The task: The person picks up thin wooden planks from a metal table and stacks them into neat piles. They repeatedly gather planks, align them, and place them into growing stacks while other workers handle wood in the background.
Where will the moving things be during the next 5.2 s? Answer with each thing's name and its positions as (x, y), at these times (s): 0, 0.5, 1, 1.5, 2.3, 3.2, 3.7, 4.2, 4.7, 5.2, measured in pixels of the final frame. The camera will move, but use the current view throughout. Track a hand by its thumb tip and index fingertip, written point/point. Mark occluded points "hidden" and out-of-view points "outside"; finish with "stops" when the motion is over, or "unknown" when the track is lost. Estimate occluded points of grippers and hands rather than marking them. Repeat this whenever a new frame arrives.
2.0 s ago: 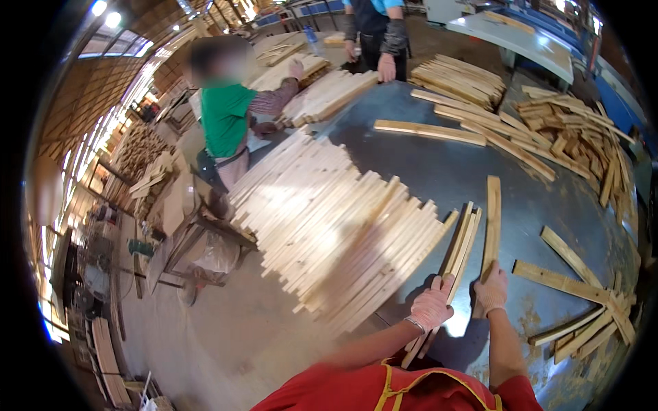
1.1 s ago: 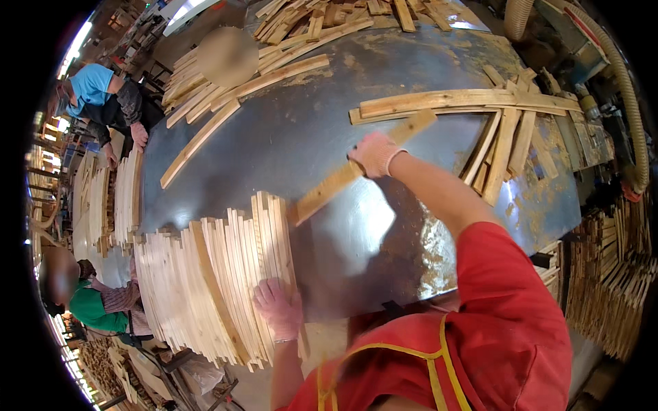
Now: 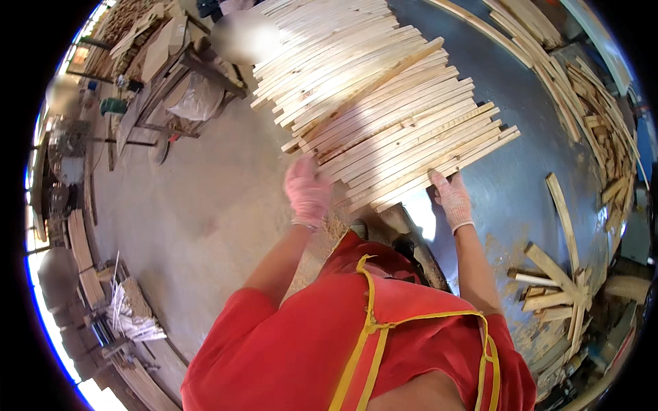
large bundle of planks: (422, 152) (442, 167) (454, 161) (580, 121) (418, 155) (422, 153) (413, 148) (390, 116) (381, 90) (363, 51)
left hand: (327, 174)/(312, 157) (357, 218)/(352, 210) (445, 156)/(421, 136) (527, 119)/(508, 56) (363, 132)/(370, 124) (384, 158)/(389, 145) (345, 128)/(352, 94) (298, 91)/(299, 57) (310, 79)/(294, 55) (309, 28)/(299, 20)
right hand: (435, 172)/(445, 171) (482, 164)/(499, 164) (478, 171)/(482, 168) (582, 171)/(593, 166) (436, 202)/(446, 193) (428, 187)/(445, 181) (412, 179)/(438, 176) (408, 164)/(437, 168) (402, 147)/(432, 162) (371, 86)/(386, 99)

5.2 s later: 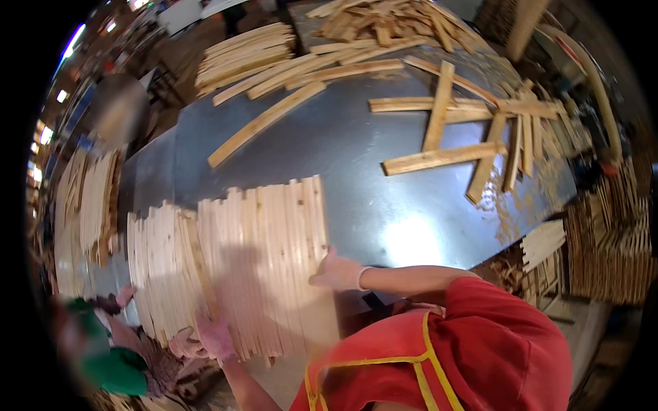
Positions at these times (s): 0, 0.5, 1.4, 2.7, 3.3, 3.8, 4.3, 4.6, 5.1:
large bundle of planks: (269, 267) (296, 263) stops
thin wooden plank: (444, 158) (453, 160) (341, 242) (351, 209) (334, 263) hidden hidden hidden hidden
thin wooden plank: (439, 106) (439, 106) (422, 173) (409, 157) (377, 222) (328, 256) hidden hidden hidden
thin wooden plank: hidden hidden (500, 171) (500, 171) (500, 171) (484, 205) (476, 210) (446, 198) (342, 257)
thin wooden plank: (486, 159) (486, 159) (486, 159) (486, 159) (486, 159) (486, 159) (486, 159) (486, 159) (463, 149)
left hand: (224, 306)/(206, 307) (307, 290)/(277, 273) (358, 297)/(342, 285) (371, 257)/(354, 253) (382, 277)/(356, 264) (347, 283)/(329, 263) (467, 235)/(451, 209) (463, 207)/(456, 197) (351, 299)/(331, 283)
right hand: (318, 280)/(328, 264) (439, 174)/(434, 163) (429, 178)/(421, 181) (426, 167)/(419, 149) (368, 211)/(368, 225) (498, 186)/(507, 175) (499, 171)/(503, 160) (456, 164)/(457, 152) (455, 159)/(448, 151)

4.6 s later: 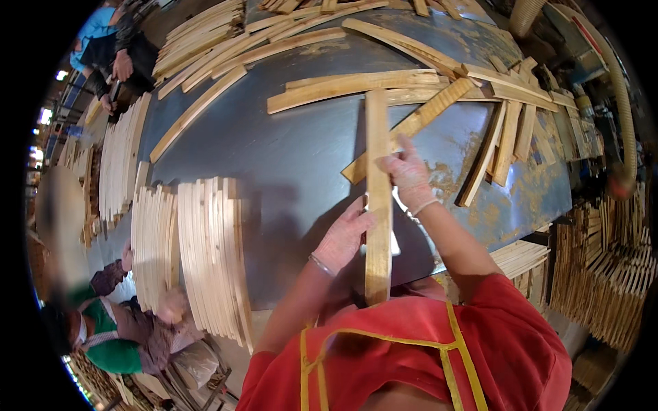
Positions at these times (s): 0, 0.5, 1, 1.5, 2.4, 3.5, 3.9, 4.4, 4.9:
thin wooden plank: (377, 195) (249, 251) hidden hidden hidden hidden hidden hidden hidden
thin wooden plank: (411, 125) (400, 140) (294, 188) (277, 204) (253, 250) (254, 258) hidden hidden hidden
thin wooden plank: hidden hidden (436, 54) (419, 50) (334, 196) (270, 179) (258, 234) (252, 235) (247, 232)
pair of wooden planks: (352, 85) (352, 85) (352, 85) (352, 85) (352, 85) (352, 85) (322, 126) (280, 240) (280, 235)
left hand: (371, 219)/(374, 201) (257, 292)/(237, 276) (310, 231)/(293, 211) (287, 249)/(275, 236) (260, 285)/(241, 274) (324, 228)/(309, 215) (281, 274)/(275, 268) (273, 284)/(259, 269) (274, 263)/(246, 250)
right hand: (378, 160)/(393, 140) (391, 149)/(383, 138) (308, 162)/(320, 145) (447, 66)/(446, 44) (326, 194)/(340, 196) (334, 245)/(332, 207) (349, 166)/(353, 133) (298, 299)/(300, 267) (304, 251)/(311, 230)

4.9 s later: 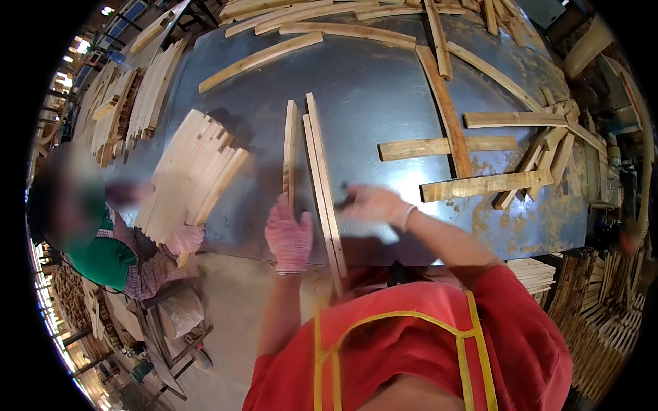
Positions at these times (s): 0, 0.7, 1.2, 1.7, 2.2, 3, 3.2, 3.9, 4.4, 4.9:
thin wooden plank: (289, 180) (286, 190) (286, 190) (286, 190) (280, 188) (228, 191) (225, 206) (226, 191) (229, 203) (229, 203)
pair of wooden planks: (324, 190) (318, 191) (317, 188) (318, 184) (322, 194) (322, 194) (322, 194) (322, 194) (300, 184) (279, 199)
brown wooden plank: (445, 111) (328, 188) (328, 185) (326, 178) (333, 193) (333, 193) (333, 193) (333, 193) (311, 182) hidden
thin wooden plank: (485, 186) (485, 186) (401, 143) (334, 167) (335, 195) (235, 186) (233, 204) (232, 190) (234, 205) hidden
thin wooden plank: (447, 147) (447, 147) (447, 147) (430, 151) (335, 150) (342, 192) (344, 186) (240, 189) (243, 212) (243, 212)
thin wooden plank: hidden hidden hidden hidden hidden (439, 89) (439, 89) (338, 90) (340, 148) (281, 185)
thin wooden plank: hidden hidden hidden hidden hidden hidden hidden (430, 102) (430, 102) (447, 125)
left hand: (307, 218)/(282, 199) (343, 220)/(319, 194) (344, 222)/(321, 195) (349, 225)/(321, 198) (285, 226)/(274, 221) (244, 227)/(220, 215) (281, 230)/(251, 210) (254, 239)/(234, 221) (318, 220)/(296, 196) (302, 233)/(275, 208)
right hand: (347, 209)/(354, 193) (354, 222)/(350, 199) (410, 162)/(417, 151) (434, 158)/(432, 138) (334, 140)/(340, 143) (336, 208)/(350, 197) (347, 201)/(347, 195) (379, 105)/(390, 79) (348, 199)/(354, 180) (435, 143)/(451, 132)

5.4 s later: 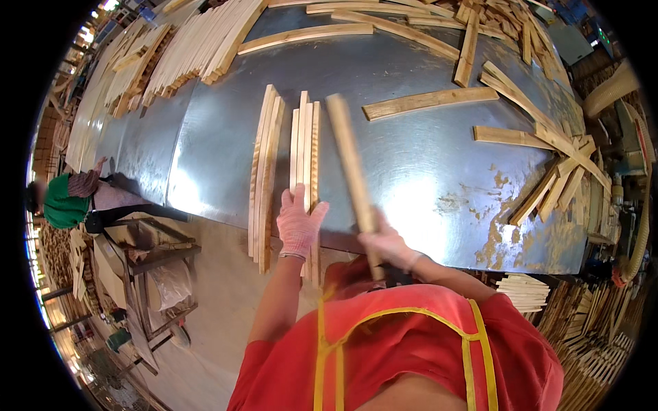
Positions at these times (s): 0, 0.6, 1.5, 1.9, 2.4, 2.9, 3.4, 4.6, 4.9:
thin wooden plank: (257, 170) (257, 170) (267, 164) (262, 156) (230, 163) (235, 167) (237, 159) (201, 158) (196, 157)
pair of wooden planks: (299, 180) (300, 184) (304, 194) (308, 188) (302, 190) (259, 186) stops
thin wooden plank: (314, 185) (315, 182) (324, 188) (329, 182) (328, 189) (329, 186) (329, 186) (291, 170) (272, 106)
thin wooden plank: (356, 183) (321, 165) (320, 188) (329, 181) (331, 187) (338, 186) (338, 186) (286, 176) (296, 187)
thin wooden plank: (430, 101) (407, 108) (289, 172) (285, 169) (250, 173) (250, 173) (250, 173) (212, 165) (205, 163)
left hand: (325, 210)/(296, 184) (327, 208)/(299, 188) (291, 225)/(267, 196) (283, 220)/(268, 200) (226, 205)/(223, 191) (229, 213)/(221, 197) (248, 221)/(222, 199) (214, 220)/(196, 198) (207, 219)/(191, 197)
right hand: (364, 234)/(372, 211) (415, 108)/(402, 96) (308, 212)/(344, 181) (310, 215)/(345, 185) (306, 214)/(340, 192) (381, 132)/(382, 106) (389, 95)/(390, 73) (283, 203)/(282, 168) (287, 145)/(282, 121)

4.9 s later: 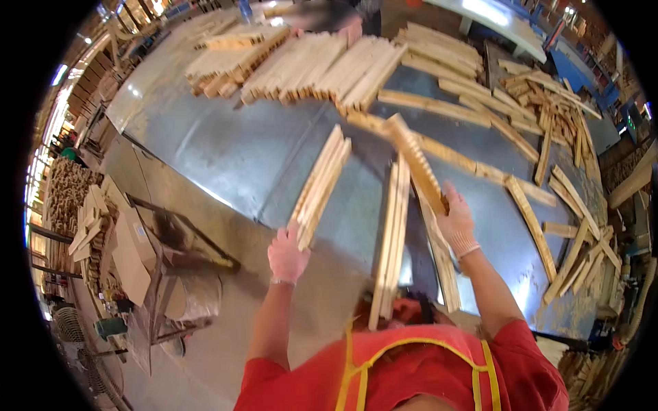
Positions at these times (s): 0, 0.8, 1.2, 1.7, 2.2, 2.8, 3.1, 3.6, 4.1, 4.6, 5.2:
thin wooden plank: (311, 183) (305, 180) (297, 192) stops
pair of wooden planks: (391, 236) (391, 236) (387, 216) (379, 221) (374, 211) (366, 217) (371, 219) (375, 229) stops
thin wooden plank: (419, 166) (321, 194) (309, 214) (309, 214) (309, 214) hidden hidden hidden hidden hidden hidden
thin wooden plank: (437, 247) (433, 238) (425, 232) (425, 232) (429, 229) (380, 229) (386, 228) (399, 233) hidden hidden hidden
thin wooden plank: (416, 141) (416, 141) (413, 145) (403, 206) (383, 217) (377, 224) (383, 224) (391, 234) hidden hidden hidden
thin wooden plank: hidden hidden (536, 283) (536, 283) (536, 283) (526, 291) (496, 285) (455, 222) (400, 232) stops
ridged wooden plank: (533, 226) (533, 226) (533, 226) (533, 226) (533, 226) (533, 226) (533, 226) (533, 226) (474, 235) (351, 214) (321, 222)
thin wooden plank: hidden hidden hidden hidden (578, 242) (578, 242) (578, 242) (578, 242) (578, 242) (446, 225) (409, 214)
thin wooden plank: hidden hidden hidden hidden hidden hidden hidden (585, 229) (585, 229) (585, 229) (475, 212)
left hand: (306, 251)/(294, 223) (308, 252)/(289, 223) (402, 267)/(395, 234) (386, 260)/(368, 236) (377, 256)/(364, 225) (369, 254)/(357, 226) (375, 255)/(367, 227) (436, 267)/(420, 247) (394, 266)/(389, 237) (350, 226)/(344, 213) (386, 245)/(369, 215)
right hand: (438, 208)/(438, 185) (413, 202)/(411, 191) (454, 172)/(456, 151) (420, 272)/(419, 249) (428, 261)/(442, 241) (520, 272)/(527, 263) (507, 293)/(513, 287) (475, 212)/(468, 208) (471, 256)/(486, 238) (441, 220)/(447, 200) (488, 225)/(486, 210)

